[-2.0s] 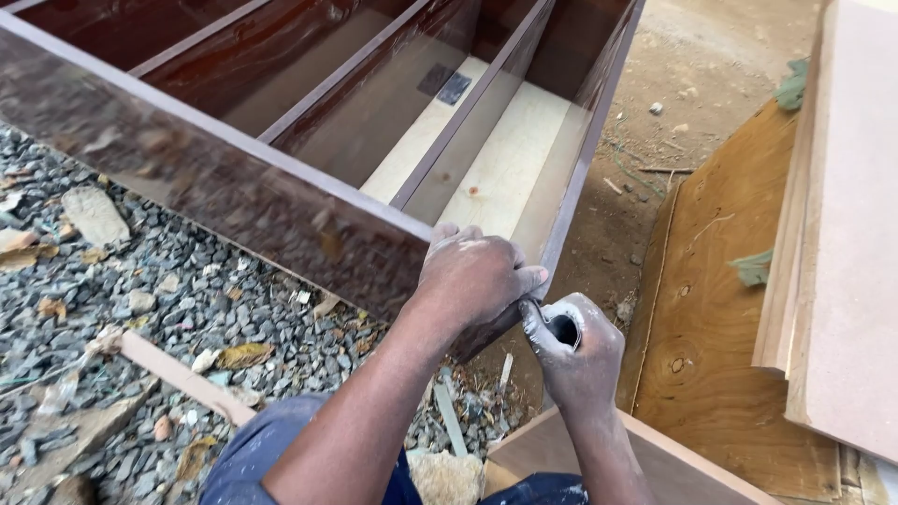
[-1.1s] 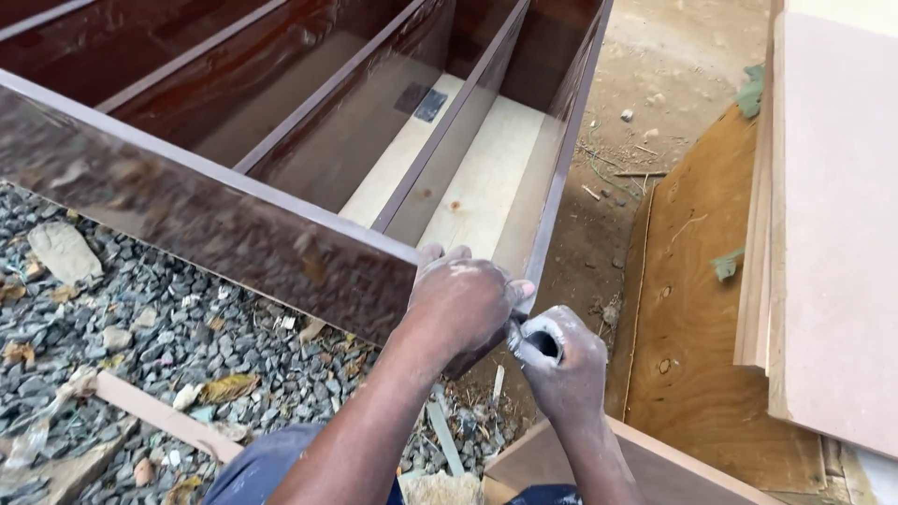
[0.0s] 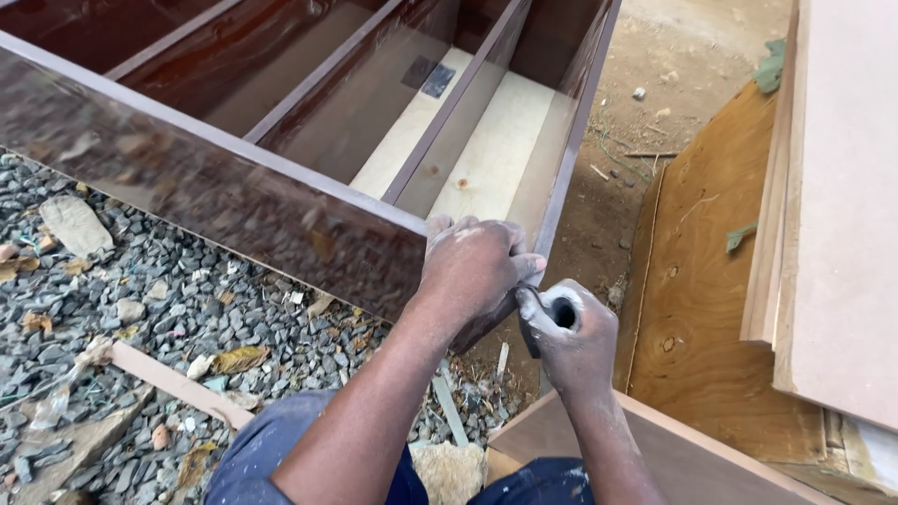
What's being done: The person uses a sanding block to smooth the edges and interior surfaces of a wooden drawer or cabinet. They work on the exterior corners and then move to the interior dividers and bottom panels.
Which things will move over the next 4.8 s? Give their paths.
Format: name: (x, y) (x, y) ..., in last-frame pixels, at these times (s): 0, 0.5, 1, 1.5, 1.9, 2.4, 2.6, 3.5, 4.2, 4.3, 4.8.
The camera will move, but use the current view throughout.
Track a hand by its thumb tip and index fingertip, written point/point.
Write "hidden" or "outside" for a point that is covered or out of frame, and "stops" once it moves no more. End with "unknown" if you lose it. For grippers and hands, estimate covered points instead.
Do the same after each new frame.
folded dark sandpaper sheet: (556, 313) (550, 322) (550, 323) (550, 320) (519, 336) (508, 337) (504, 339) (509, 341) (597, 339) (538, 331) (493, 351)
left hand: (537, 261)/(516, 276) (532, 266)/(511, 279) (539, 264)/(519, 279) (538, 259)/(515, 280) (554, 272)/(512, 277) (522, 256)/(479, 333) (504, 294)/(480, 342) (459, 346)/(464, 358) (463, 350)/(461, 360) (454, 352)/(461, 359) (454, 353)/(461, 365)
right hand: (524, 297)/(539, 316) (525, 298)/(540, 319) (525, 296)/(538, 318) (519, 300)/(534, 319) (504, 332)/(516, 328) (496, 347)/(500, 336) (494, 339)/(504, 331) (490, 332)/(505, 353) (549, 299)/(560, 315) (508, 316)/(519, 324) (486, 356)/(487, 339)

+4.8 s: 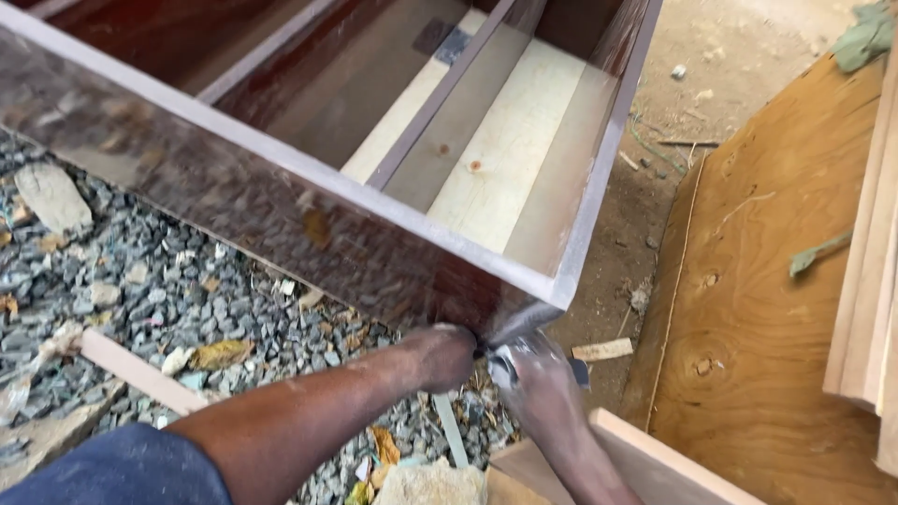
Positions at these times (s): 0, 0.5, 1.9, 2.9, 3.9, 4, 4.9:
folded dark sandpaper sheet: (504, 365) (498, 368) (540, 372) (539, 366) (510, 366) (530, 366) (575, 364)
left hand: (456, 366)/(464, 380) (455, 370)/(458, 380) (494, 362)/(464, 382) (506, 358)/(473, 386) (456, 369)/(455, 385) (456, 369)/(453, 382) (444, 365)/(447, 375)
right hand: (494, 370)/(497, 349) (489, 365)/(490, 352) (514, 345)/(524, 361) (507, 340)/(517, 361) (492, 359)/(490, 349) (501, 344)/(516, 361) (525, 321)/(549, 346)

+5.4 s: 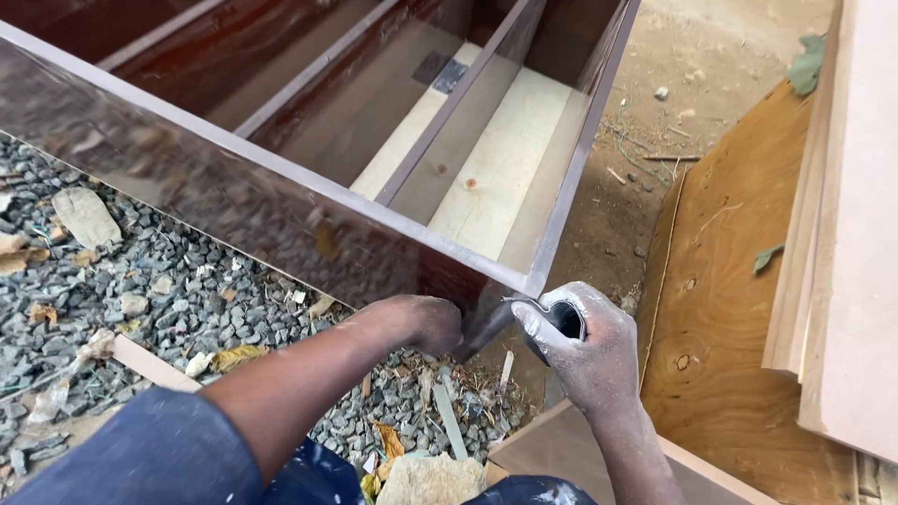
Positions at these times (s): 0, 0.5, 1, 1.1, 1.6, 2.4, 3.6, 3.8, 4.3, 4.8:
folded dark sandpaper sheet: (560, 320) (517, 344) (522, 338) (515, 342) (513, 338) (522, 347) (538, 334) (548, 336) (550, 329) (528, 363)
left hand: (458, 351)/(437, 363) (496, 231)/(488, 309) (519, 243)/(512, 292) (513, 245)/(511, 296) (525, 259)/(519, 301) (523, 267)/(520, 303) (539, 256)/(530, 290) (530, 257)/(523, 291) (533, 257)/(516, 292) (514, 319)/(484, 339)
right hand: (517, 307)/(540, 315) (500, 346)/(512, 343) (495, 335)/(508, 346) (500, 336)/(509, 345) (498, 333)/(512, 335) (505, 343)/(513, 345) (507, 324)/(530, 338) (514, 314)/(530, 335) (522, 305)/(538, 326) (500, 351)/(519, 351)

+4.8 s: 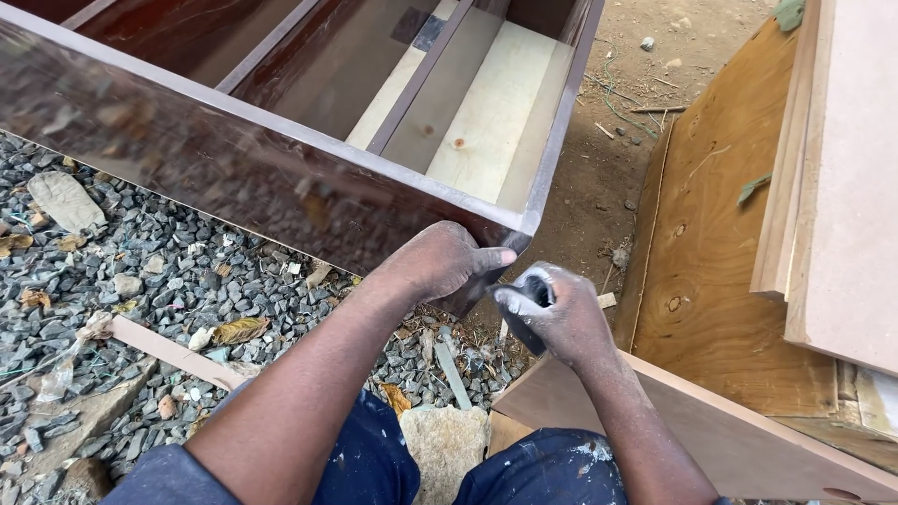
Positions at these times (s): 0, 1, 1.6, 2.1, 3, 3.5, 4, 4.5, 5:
folded dark sandpaper sheet: (528, 306) (532, 289) (592, 277) (589, 271) (514, 306) outside outside outside (165, 251)
left hand: (513, 262)/(484, 285) (485, 278)/(479, 289) (494, 241)/(507, 223) (498, 229)/(501, 215) (466, 245)/(516, 212) (409, 452)/(414, 413) outside (282, 445)/(305, 439) (206, 212)/(245, 240)
right hand: (500, 296)/(518, 296) (514, 274)/(529, 265) (559, 256)/(559, 235) (523, 255)/(524, 263) (532, 288)/(527, 274) outside unknown

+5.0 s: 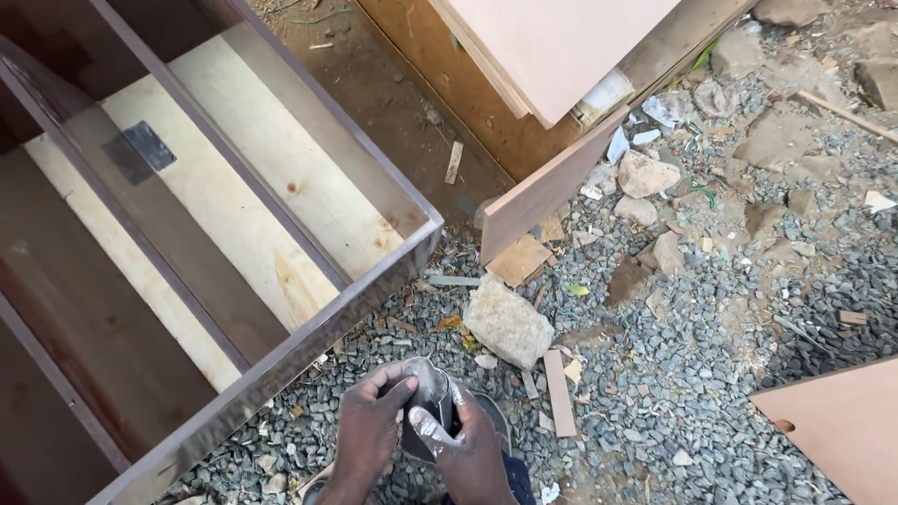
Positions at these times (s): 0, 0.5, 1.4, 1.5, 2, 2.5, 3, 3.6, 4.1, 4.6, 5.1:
folded dark sandpaper sheet: (432, 398) (441, 317) (431, 281) (430, 283) (434, 280) (435, 279) (434, 279) (442, 275) (436, 278) (434, 275) (441, 285)
left hand: (411, 381)/(419, 371) (428, 311)/(433, 303) (404, 307)/(408, 286) (408, 305)/(410, 285) (414, 290)/(424, 295) (409, 300)/(421, 280) (408, 301)/(425, 279) (389, 326)/(409, 304) (395, 316)/(410, 296) (397, 315)/(401, 304) (404, 314)/(408, 300)
right hand: (412, 407)/(418, 386) (440, 310)/(439, 303) (426, 274)/(430, 266) (425, 276)/(429, 271) (430, 273)/(429, 271) (432, 271)/(432, 264) (432, 273)/(432, 266) (440, 269)/(438, 261) (433, 269)/(434, 263) (430, 266)/(432, 264) (440, 283)/(442, 278)

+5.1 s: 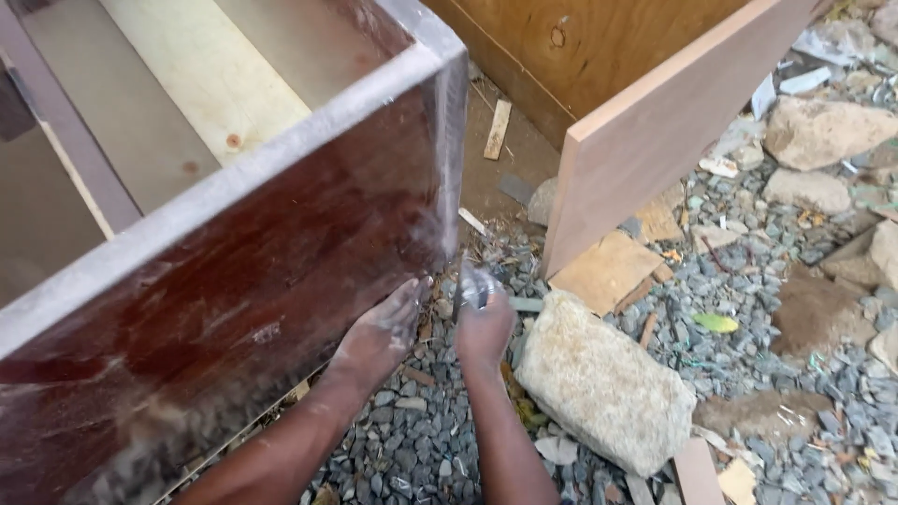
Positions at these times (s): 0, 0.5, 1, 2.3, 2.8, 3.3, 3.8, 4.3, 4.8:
folded dark sandpaper sheet: (470, 286) (457, 273) (462, 270) (454, 270) (459, 254) (453, 254) (448, 243) (460, 236) (456, 244)
left hand: (401, 340)/(411, 314) (395, 331)/(403, 319) (396, 336)/(411, 318) (373, 346)/(392, 331) (372, 350)/(400, 327) (371, 365)/(383, 345) (448, 309)/(451, 315) (433, 308)/(431, 307) (404, 313)/(430, 312)
right hand: (468, 281)/(472, 274) (451, 267)/(450, 268) (454, 262)/(452, 265) (447, 259)/(448, 255) (450, 238)/(451, 230) (441, 242)/(444, 236) (436, 225)/(441, 219) (449, 220)/(455, 212) (446, 231)/(448, 222)

